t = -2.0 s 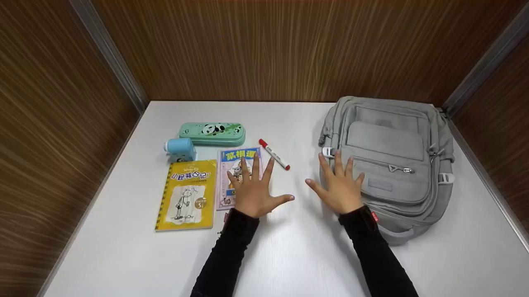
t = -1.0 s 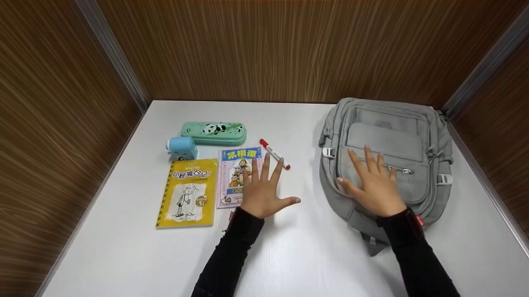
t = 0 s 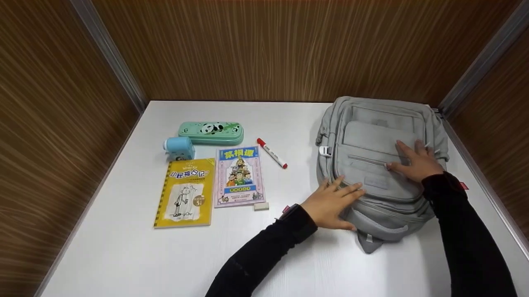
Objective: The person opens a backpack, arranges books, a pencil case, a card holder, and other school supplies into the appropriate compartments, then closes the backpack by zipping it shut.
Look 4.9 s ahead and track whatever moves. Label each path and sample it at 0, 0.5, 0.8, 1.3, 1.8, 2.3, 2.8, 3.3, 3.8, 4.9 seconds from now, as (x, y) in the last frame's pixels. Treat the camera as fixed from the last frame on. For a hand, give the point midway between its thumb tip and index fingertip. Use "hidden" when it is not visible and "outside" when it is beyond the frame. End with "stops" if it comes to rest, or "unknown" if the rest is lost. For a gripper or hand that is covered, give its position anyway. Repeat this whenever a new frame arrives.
gray backpack: (382, 164) (382, 164) (379, 164) (374, 164) (373, 165) (373, 165) (369, 163) stops
left hand: (363, 208) (351, 202) (336, 192) (318, 181) (335, 191) (351, 218) (329, 207) (311, 199) stops
right hand: (397, 151) (396, 155) (394, 160) (388, 168) (395, 158) (400, 152) (398, 161) (395, 168) (416, 174) (410, 216)

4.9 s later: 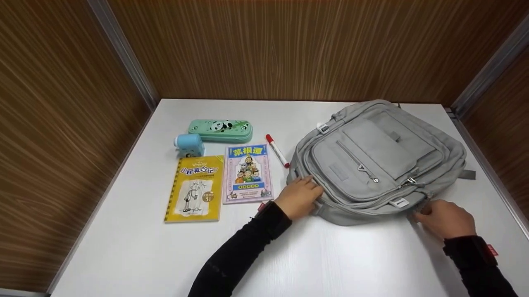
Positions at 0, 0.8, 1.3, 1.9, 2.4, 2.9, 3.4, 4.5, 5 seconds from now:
gray backpack: (375, 160) (375, 160) (375, 161) (372, 161) (369, 161) (369, 161) (371, 165) (365, 169) (364, 171)
left hand: (320, 197) (321, 199) (319, 198) (327, 205) (317, 204) (311, 198) (323, 209) (315, 204) (310, 195)
right hand: (420, 216) (422, 214) (403, 215) (375, 216) (377, 216) (377, 221) (363, 224) (380, 221) (378, 228)

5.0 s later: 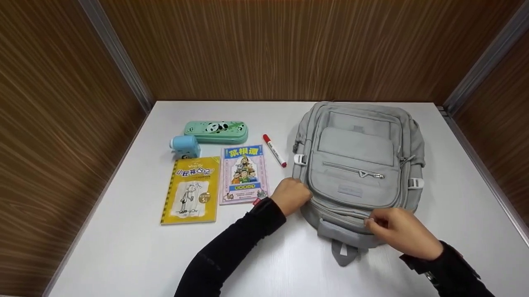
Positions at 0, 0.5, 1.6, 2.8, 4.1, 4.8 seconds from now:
left hand: (306, 194) (314, 200) (319, 182) (334, 190) (311, 172) (312, 174)
right hand: (372, 224) (352, 222) (360, 221) (350, 215) (355, 214) (326, 198)

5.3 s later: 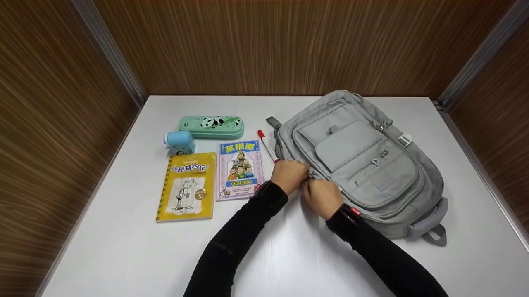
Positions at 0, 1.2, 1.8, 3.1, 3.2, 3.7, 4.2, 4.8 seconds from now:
gray backpack: (360, 162) (358, 161) (350, 160) (342, 159) (338, 158) (331, 158) stops
left hand: (308, 169) (342, 197) (324, 182) (335, 205) (327, 202) (303, 193) (293, 189) (246, 171)
right hand: (313, 187) (375, 162) (366, 172) (383, 167) (380, 169) (366, 177) (358, 179) (345, 205)

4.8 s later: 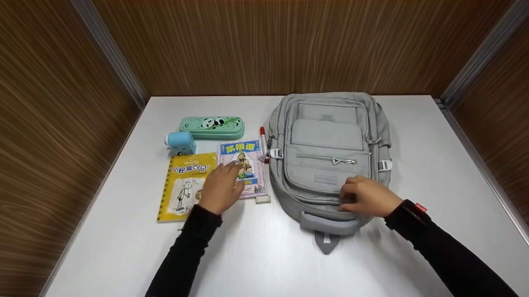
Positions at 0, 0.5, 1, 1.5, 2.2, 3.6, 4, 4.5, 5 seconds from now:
yellow book: (188, 186) (188, 186) (188, 186) (189, 187) (187, 182) (296, 184) (310, 169) (314, 164) (313, 165)
left hand: (246, 171) (186, 192) (192, 194) (184, 187) (166, 179) (273, 167) (292, 154) (288, 136) (292, 139)
right hand: (346, 204) (342, 206) (339, 209) (337, 214) (342, 195) (359, 136) (360, 142) (360, 149) (360, 148)

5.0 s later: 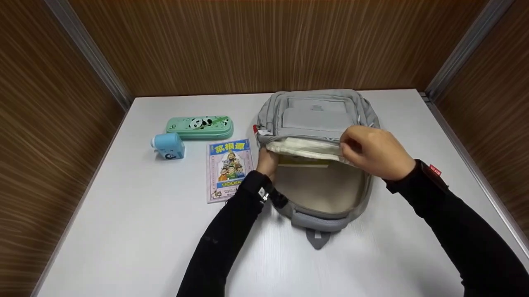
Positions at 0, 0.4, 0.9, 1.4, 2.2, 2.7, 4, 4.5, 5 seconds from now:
pink and blue comic book: (231, 170) (231, 170) (231, 170) (231, 169) (233, 166) (227, 167) (313, 163) stops
left hand: (281, 137) (278, 152) (229, 172) (229, 177) (222, 171) (210, 170) (301, 148) unknown

